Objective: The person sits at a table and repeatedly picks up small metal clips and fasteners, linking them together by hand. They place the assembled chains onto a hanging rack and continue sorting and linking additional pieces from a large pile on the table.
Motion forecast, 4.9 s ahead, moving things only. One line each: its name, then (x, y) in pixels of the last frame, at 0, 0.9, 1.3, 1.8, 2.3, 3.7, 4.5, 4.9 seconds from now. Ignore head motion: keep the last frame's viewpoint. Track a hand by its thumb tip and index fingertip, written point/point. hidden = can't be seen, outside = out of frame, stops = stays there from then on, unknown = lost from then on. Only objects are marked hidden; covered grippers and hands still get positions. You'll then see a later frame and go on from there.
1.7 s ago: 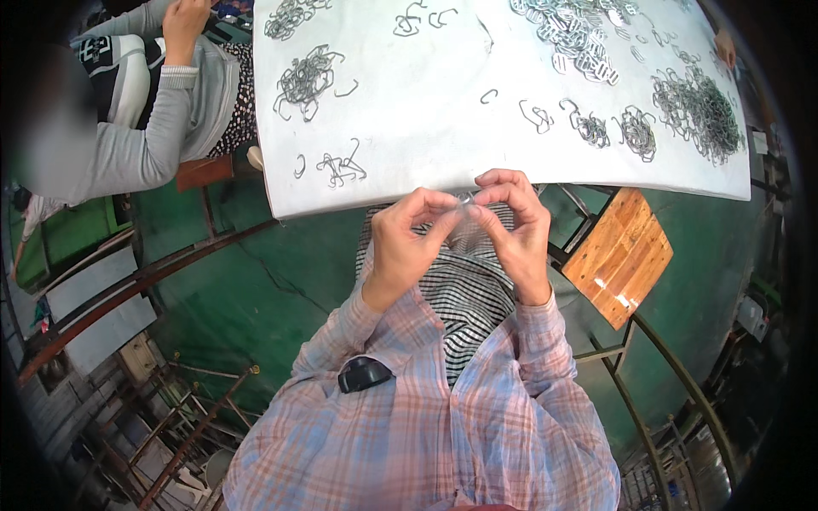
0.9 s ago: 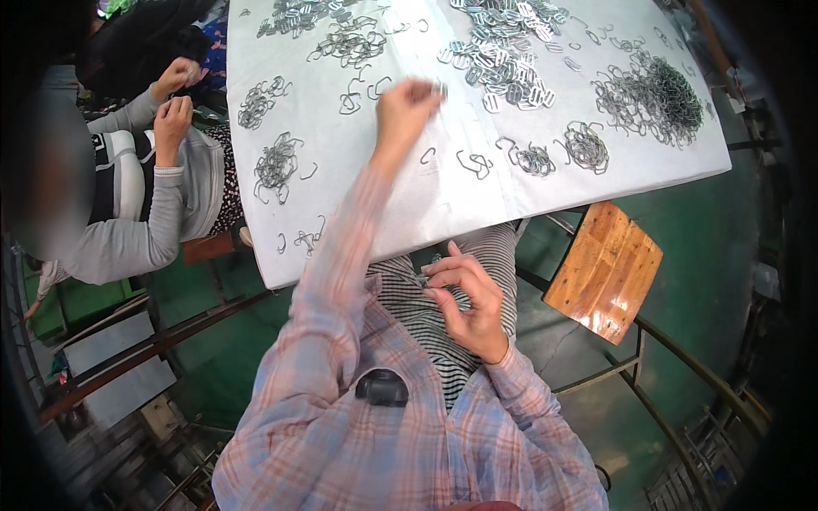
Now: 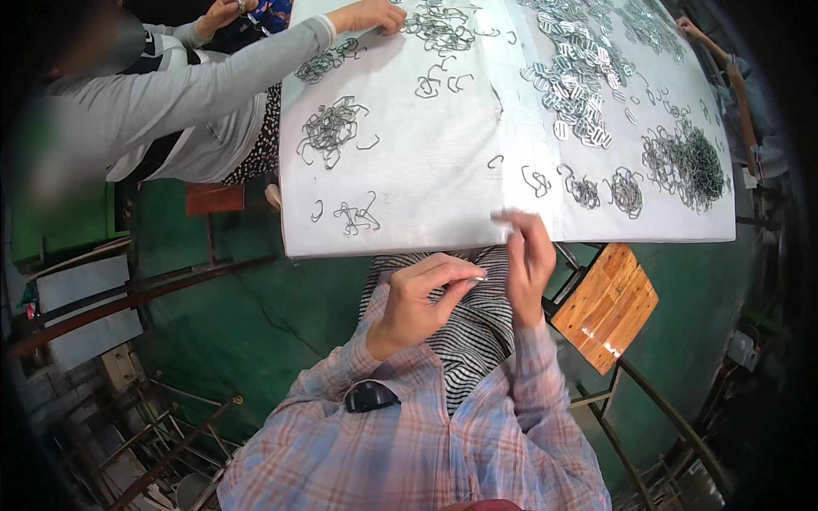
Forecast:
chain of linked metal clips: (481, 275) (487, 298) (486, 305) (494, 291) (490, 293) (483, 302) (461, 284) (431, 277)
flat slotted metal buckle: (481, 278) (487, 301) (488, 310) (496, 294) (492, 296) (487, 305) (483, 312) hidden
left hand: (468, 281)/(478, 270) (473, 301)/(483, 291) (473, 311)/(486, 303) (482, 302)/(491, 290) (485, 301)/(493, 290) (479, 310)/(484, 302) stops
right hand: (508, 230)/(503, 219) (428, 112)/(434, 74) unknown

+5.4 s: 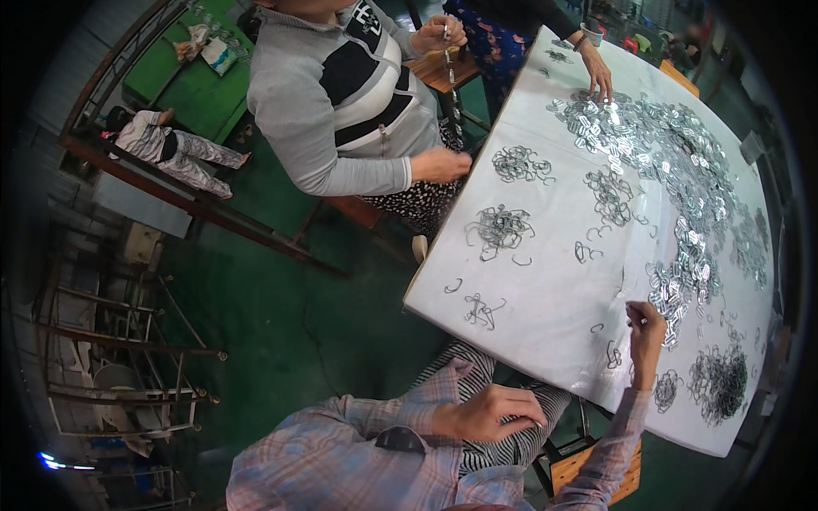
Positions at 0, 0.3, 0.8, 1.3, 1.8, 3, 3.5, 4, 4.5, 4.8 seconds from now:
chain of linked metal clips: (537, 422) (539, 403) (544, 408) (527, 396) (525, 406) (543, 398) (535, 398) (521, 399) (533, 396) (542, 384)
C-shaped wire clip: (630, 317) (677, 360) hidden hidden hidden hidden hidden hidden hidden hidden
C-shaped wire clip: hidden hidden hidden (573, 283) (566, 292) (544, 400) (538, 400) (525, 399) (541, 396) (550, 382)
flat slotted metal buckle: hidden hidden hidden hidden hidden hidden (643, 289) (627, 289) (548, 365) (548, 373)
left hand: (530, 425)/(542, 420) (529, 424)/(542, 422) (526, 422)/(539, 422) (520, 425)/(533, 424) (518, 414)/(530, 411) (574, 342)/(591, 331) (629, 318)/(634, 311) (613, 301)/(620, 295) (550, 365)/(557, 353) (542, 374)/(548, 362)
right hand: (633, 310)/(633, 306) (678, 357)/(679, 360) (671, 358)/(677, 354) (610, 272)/(608, 264) (565, 296)/(571, 295) (538, 405)/(546, 407) (537, 404)/(542, 405) (524, 405)/(528, 408) (541, 399)/(546, 399) (545, 387)/(550, 390)

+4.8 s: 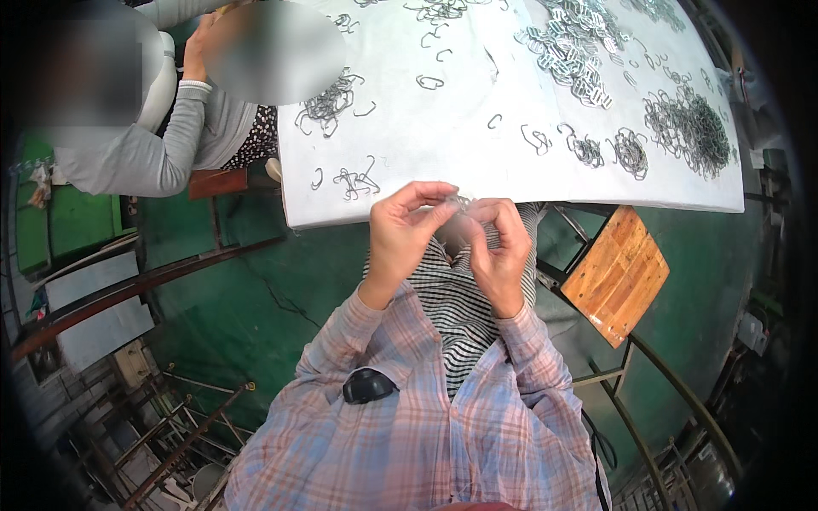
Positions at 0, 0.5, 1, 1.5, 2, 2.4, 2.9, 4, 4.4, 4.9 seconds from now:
chain of linked metal clips: (460, 217) (471, 222) (466, 236) (471, 238) (468, 240) (457, 239) (466, 229) (481, 230) (474, 228) (482, 218)
flat slotted metal buckle: (458, 202) (469, 222) (467, 237) (474, 249) (462, 253) (460, 245) (461, 225) hidden hidden hidden
C-shaped wire clip: (429, 82) (429, 82) (440, 80) (622, 123) (643, 131) hidden hidden hidden hidden hidden
flat slotted metal buckle: hidden hidden hidden hidden hidden hidden hidden (530, 48) (483, 139) (480, 209)
left hand: (451, 207)/(449, 190) (457, 230)/(461, 220) (457, 242)/(461, 232) (458, 252)/(466, 242) (448, 256)/(452, 245) (448, 250)/(452, 238) (458, 241)/(447, 210) (538, 69)/(540, 64) (482, 139)/(482, 125) (471, 214)/(469, 195)
right hand: (467, 219)/(473, 218) (453, 93)/(457, 91) (446, 80)/(447, 73) (621, 119)/(622, 119) (639, 128)/(643, 130) (620, 123)/(620, 122) (477, 235)/(483, 230) (470, 249)/(479, 245) (481, 234)/(488, 232) (481, 228)/(489, 225)

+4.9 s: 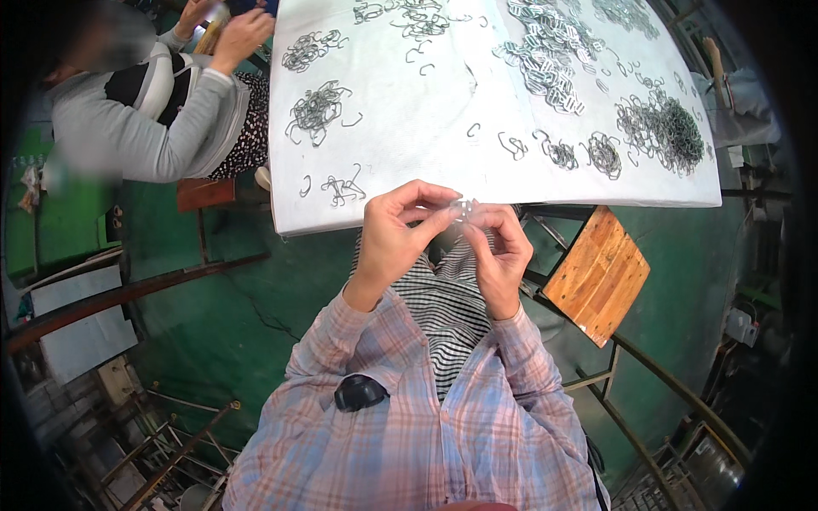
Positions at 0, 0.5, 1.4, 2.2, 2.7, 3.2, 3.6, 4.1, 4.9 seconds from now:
chain of linked metal clips: (464, 217) (452, 229) (450, 246) (440, 250) (431, 237) (440, 254) (435, 238) (442, 237) (464, 233)
flat slotted metal buckle: (461, 208) (462, 241) (451, 248) (458, 268) (455, 262) (447, 258) (433, 234) hidden hidden
C-shaped wire clip: (427, 69) (427, 69) (435, 97) hidden hidden hidden hidden hidden hidden
C-shaped wire clip: hidden hidden hidden hidden (432, 108) (435, 120) (454, 241) (443, 249) (454, 247)
left hand: (453, 213)/(451, 196) (447, 245)/(450, 234) (444, 254)/(446, 245) (448, 270)/(451, 261) (447, 267)/(450, 255) (439, 261)/(441, 252) (425, 244)/(425, 230) (423, 217)/(428, 204) (502, 130)/(501, 119)
right hand: (463, 227)/(471, 223) (444, 75)/(444, 70) (435, 99)/(443, 91) (512, 99)/(507, 85) (459, 75)/(450, 69) (443, 113)/(441, 110) (460, 246)/(460, 241) (448, 248)/(454, 250) (460, 253)/(465, 253)

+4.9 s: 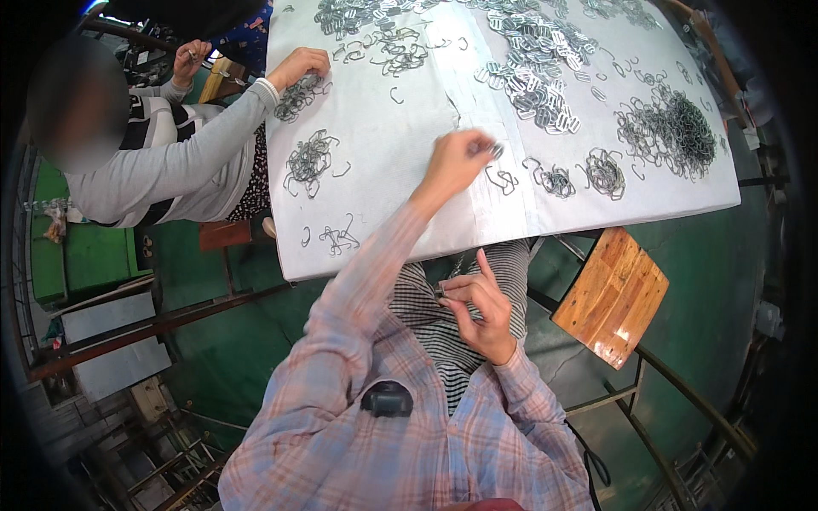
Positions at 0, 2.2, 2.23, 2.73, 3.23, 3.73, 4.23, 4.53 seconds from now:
chain of linked metal clips: (450, 278) (436, 278) (440, 272) (448, 279) (442, 288) (437, 294) (441, 285) (425, 280)
flat slotted metal buckle: (495, 151) (434, 285) (438, 281) hidden hidden hidden hidden hidden
flat slotted metal buckle: hidden hidden hidden (481, 75) (425, 148) (461, 178) (437, 282) (434, 305)
left hand: (492, 161)/(491, 148) (416, 271)/(420, 257) (410, 250)/(417, 236) (476, 81)/(477, 69) (429, 155)/(435, 142) (459, 189)/(459, 178) (431, 291)/(436, 276) (425, 306)/(429, 295)
right hand: (448, 298)/(450, 299) (441, 298)/(444, 300) (439, 300)/(444, 302) (439, 304)/(447, 303) (441, 310)/(444, 310) (442, 310)/(445, 310) (444, 291)/(448, 290) (478, 207)/(467, 184)

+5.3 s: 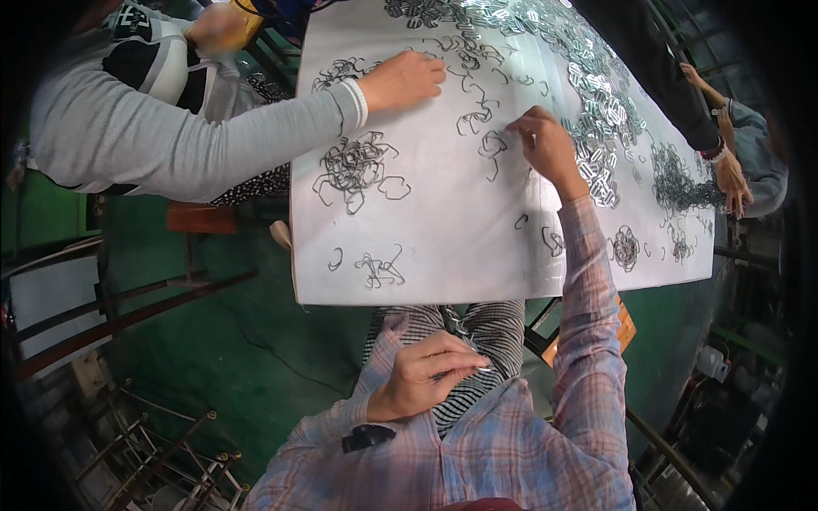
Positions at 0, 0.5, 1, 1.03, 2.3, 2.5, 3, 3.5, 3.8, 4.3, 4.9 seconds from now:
chain of linked metal clips: (463, 336) (468, 332) (478, 345) (474, 342) (538, 330) (542, 341) (556, 339) (634, 384) (633, 381) (563, 363) (521, 363)
flat slotted metal buckle: (484, 368) (488, 373) (493, 366) (490, 360) (538, 328) (549, 339) hidden hidden hidden hidden hidden
C-shaped wire clip: hidden hidden (493, 120) (492, 121) (550, 326) (571, 327) (604, 343) (690, 424) (678, 407) (576, 377) hidden
flat slotted metal buckle: hidden hidden hidden hidden hidden hidden hidden hidden hidden (565, 142) (552, 199)
left hand: (474, 369)/(485, 358) (480, 375)/(492, 366) (478, 365)/(490, 358) (476, 362)/(489, 355) (523, 324)/(525, 313) (513, 319)/(523, 304) (455, 260)/(464, 250) (553, 224)/(562, 221) (574, 168)/(581, 158) (556, 153)/(561, 143) (548, 200)/(547, 187)
right hand: (522, 138)/(500, 122) (509, 114)/(505, 107) (496, 124)/(496, 118) (498, 124)/(497, 119) (551, 329)/(556, 324) (559, 338)/(566, 335) (599, 349)/(605, 354) (685, 424)/(686, 426) (672, 404)/(673, 408) (568, 379)/(579, 383) (519, 375)/(531, 375)

